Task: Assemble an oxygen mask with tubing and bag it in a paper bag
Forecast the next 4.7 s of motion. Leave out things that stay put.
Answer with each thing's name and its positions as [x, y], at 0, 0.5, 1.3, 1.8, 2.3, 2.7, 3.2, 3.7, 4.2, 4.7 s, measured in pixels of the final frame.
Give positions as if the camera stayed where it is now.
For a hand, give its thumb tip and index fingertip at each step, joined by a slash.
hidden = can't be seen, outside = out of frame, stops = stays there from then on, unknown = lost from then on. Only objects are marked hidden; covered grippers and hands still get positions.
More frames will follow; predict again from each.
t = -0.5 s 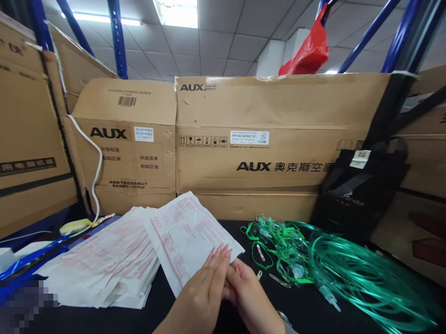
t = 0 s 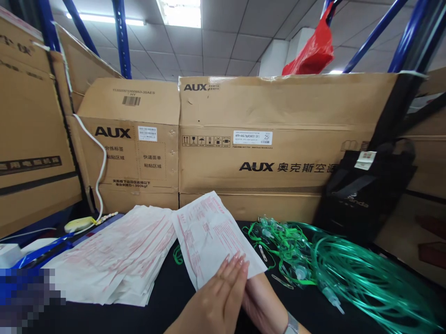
white paper bag with clear plastic front: [213, 238] [230, 227] [195, 258] [194, 247] [204, 258] [199, 249] [201, 249] [201, 246] [213, 257] [174, 209]
green oxygen mask with coiled tubing: [234, 235] [237, 220] [198, 255] [198, 249] [208, 261] [209, 248] [211, 244] [208, 249] [211, 259] [176, 206]
left hand: [234, 294]/[253, 269] [175, 238]/[186, 211] [165, 226]/[170, 204] [167, 229]/[171, 208] [172, 231]/[178, 212] [168, 228]/[172, 210] [170, 227]/[176, 212] [168, 224]/[173, 214] [182, 233]/[187, 227] [154, 217]/[158, 204]

